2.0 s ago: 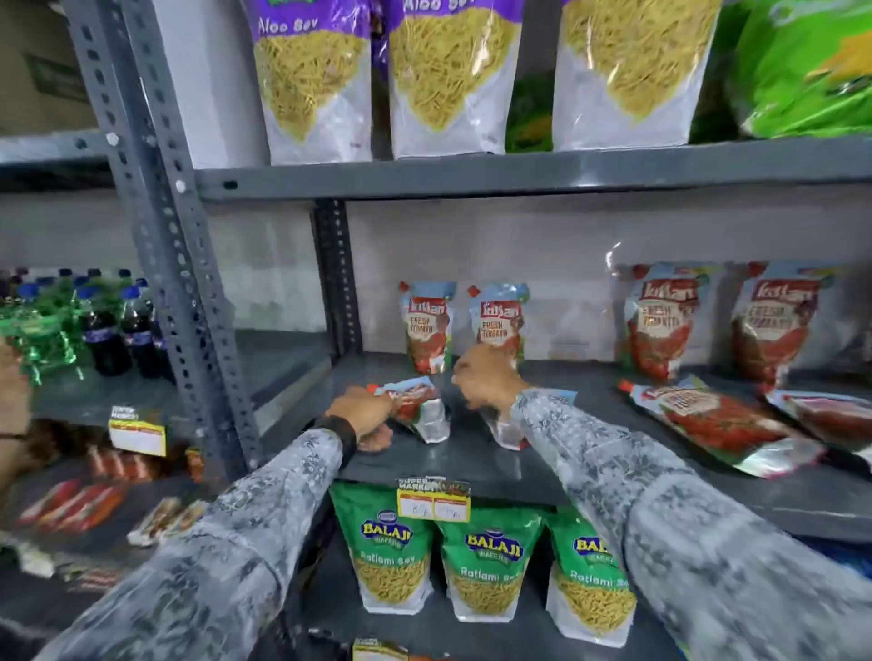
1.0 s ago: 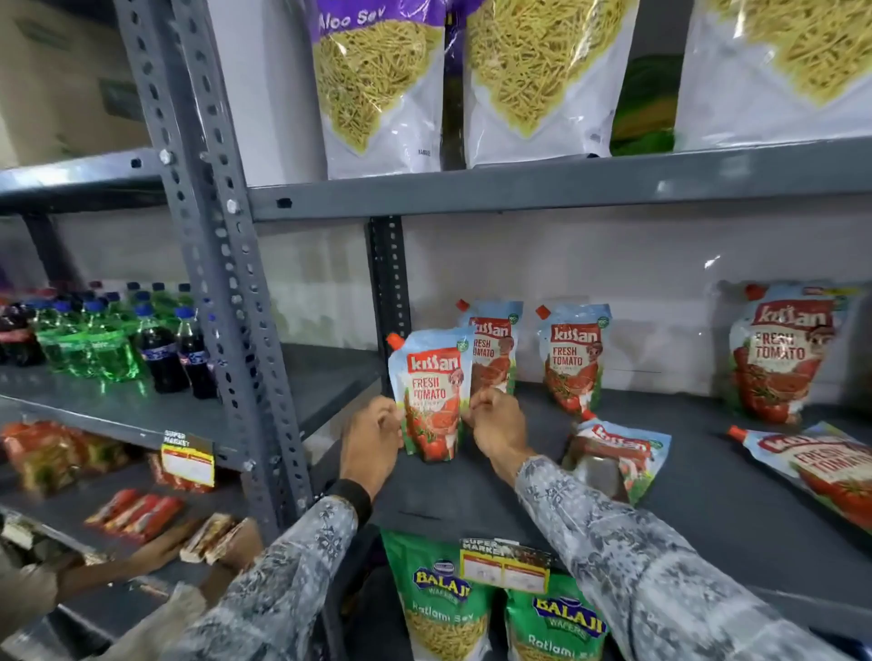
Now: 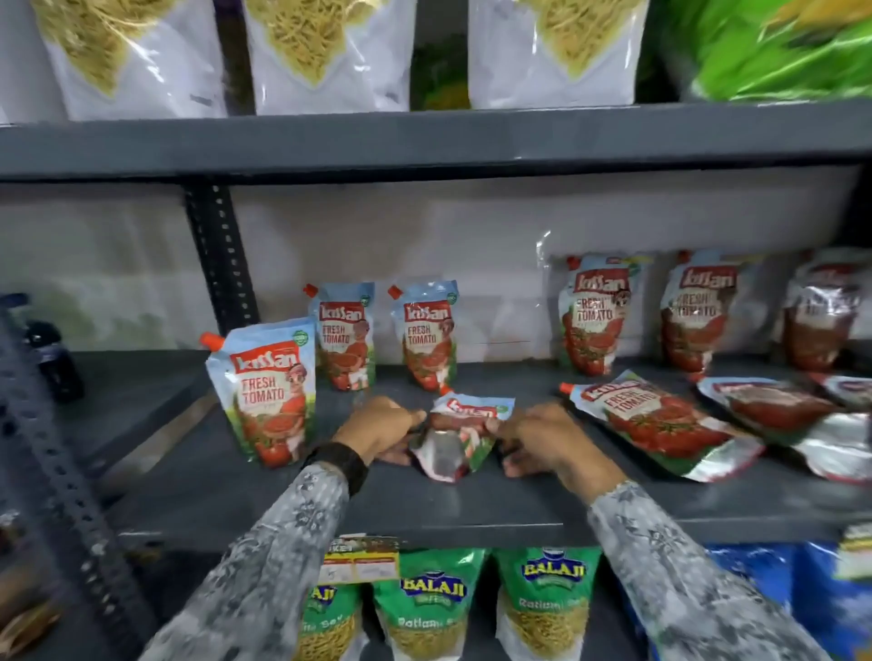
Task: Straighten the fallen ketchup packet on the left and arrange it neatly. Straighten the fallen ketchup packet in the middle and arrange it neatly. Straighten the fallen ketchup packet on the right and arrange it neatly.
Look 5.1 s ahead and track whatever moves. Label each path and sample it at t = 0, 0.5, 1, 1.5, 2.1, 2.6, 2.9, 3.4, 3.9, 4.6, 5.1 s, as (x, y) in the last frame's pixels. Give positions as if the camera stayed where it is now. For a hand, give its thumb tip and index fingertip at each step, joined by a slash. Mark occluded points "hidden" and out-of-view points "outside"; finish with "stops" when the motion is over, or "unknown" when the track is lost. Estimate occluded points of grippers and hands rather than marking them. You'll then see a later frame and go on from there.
small Kissan ketchup pouch: (461, 433) (466, 355) (463, 383) stops
large Kissan ketchup pouch: (662, 427) (662, 427) (662, 427) (662, 427) (642, 413) (623, 362) (620, 364) stops
large Kissan ketchup pouch: (790, 420) (790, 420) (790, 420) (790, 420) (790, 420) (790, 420) (790, 420) (790, 420) (847, 412) (807, 357) (789, 355)
large Kissan ketchup pouch: (850, 391) (850, 391) (850, 391) (850, 391) (850, 391) (850, 391) (850, 391) (850, 391) (850, 391) (850, 391) outside
left hand: (423, 414)/(414, 430) (426, 375)/(427, 371) (418, 400)/(419, 390) (615, 433)/(615, 441) (611, 407)/(614, 410) (591, 391)/(596, 374) (590, 395)/(582, 377) (766, 401)/(754, 404) (788, 400)/(756, 407) (781, 380)/(732, 346) outside
right hand: (490, 429)/(499, 442) (498, 377)/(499, 368) (508, 396)/(510, 384) (701, 388)/(705, 393) (677, 392)/(675, 399) (660, 380)/(658, 365) (663, 378)/(655, 361) (860, 372)/(843, 377) (836, 407)/(843, 410) (831, 381)/(825, 354) outside

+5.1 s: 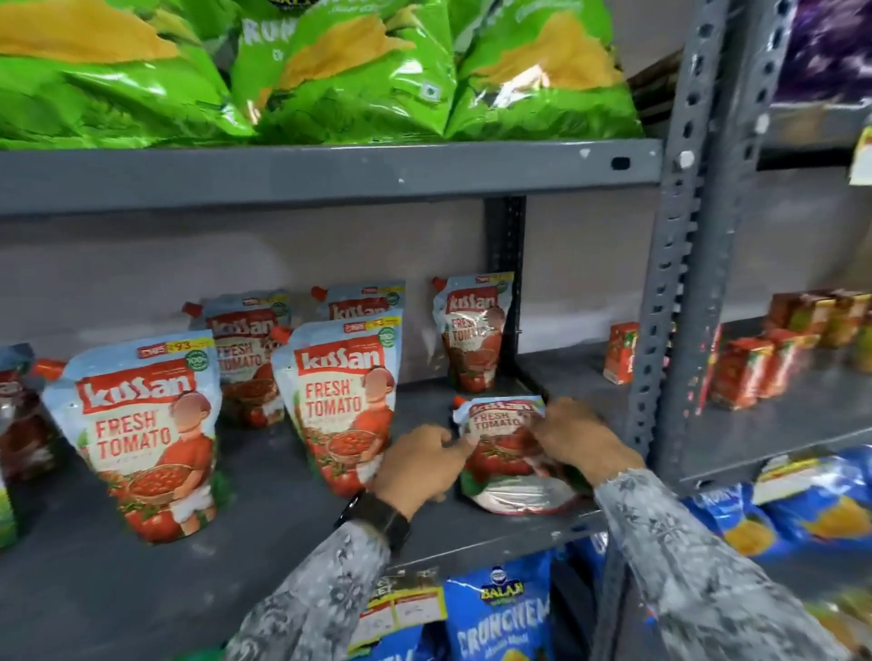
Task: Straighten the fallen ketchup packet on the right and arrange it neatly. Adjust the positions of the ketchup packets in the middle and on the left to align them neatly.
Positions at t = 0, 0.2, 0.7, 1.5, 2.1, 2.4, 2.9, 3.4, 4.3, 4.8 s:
large Kissan ketchup pouch: (140, 436) (140, 436) (140, 436) (140, 436) (140, 436) (140, 436) (140, 436) (140, 436) (157, 434) (228, 425)
large Kissan ketchup pouch: (341, 401) (341, 401) (341, 401) (341, 401) (341, 401) (346, 403) (380, 402) (386, 401) (405, 401) (405, 401)
large Kissan ketchup pouch: (508, 451) (506, 451) (485, 360) (514, 384) stops
left hand: (476, 432)/(457, 461) (497, 438)/(480, 448) (478, 388)/(453, 356) (502, 423)/(499, 391) (399, 463)/(400, 439) (328, 451)/(290, 408) (367, 451)/(348, 413) (372, 451)/(355, 420) (135, 508)/(120, 455) (208, 483)/(198, 440)
right hand: (537, 416)/(547, 422) (533, 426)/(533, 436) (520, 363)/(534, 320) (531, 413)/(539, 382) (509, 451)/(523, 451) (365, 464)/(381, 413) (395, 457)/(398, 419) (399, 456)/(409, 410) (156, 508)/(198, 442) (236, 491)/(262, 434)

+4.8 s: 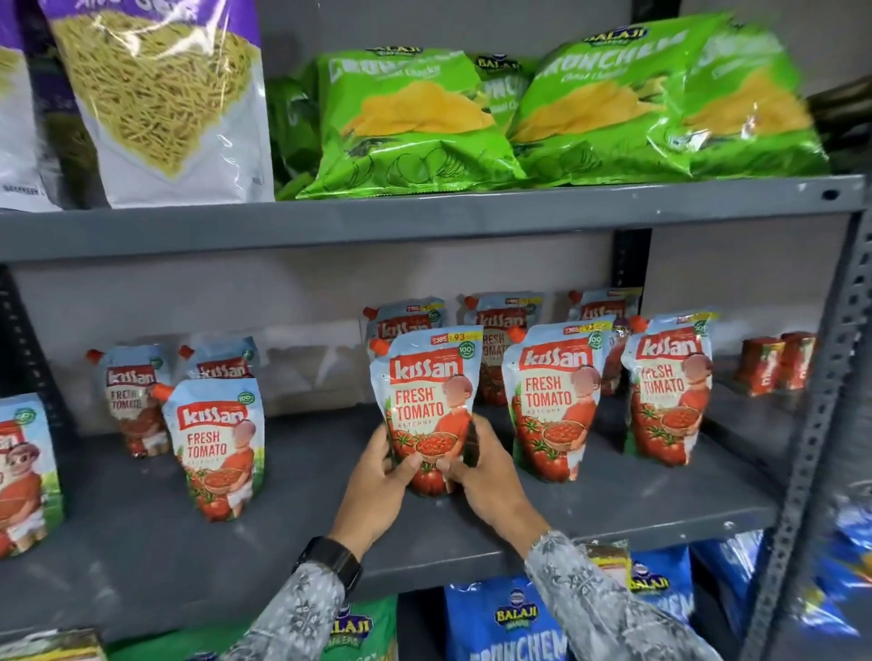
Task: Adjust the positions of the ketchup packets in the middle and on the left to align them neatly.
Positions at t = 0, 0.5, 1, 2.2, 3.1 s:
small Kissan ketchup pouch: (22, 472) (22, 472) (22, 472) (22, 472) (65, 472)
left hand: (421, 455)/(413, 419) (420, 453)/(403, 425) (230, 479)/(231, 470) (28, 514)/(28, 487) (37, 517)/(33, 485)
right hand: (437, 464)/(452, 418) (438, 465)/(457, 415) (376, 496)/(378, 493) (181, 483)/(191, 460) (54, 525)/(74, 487)

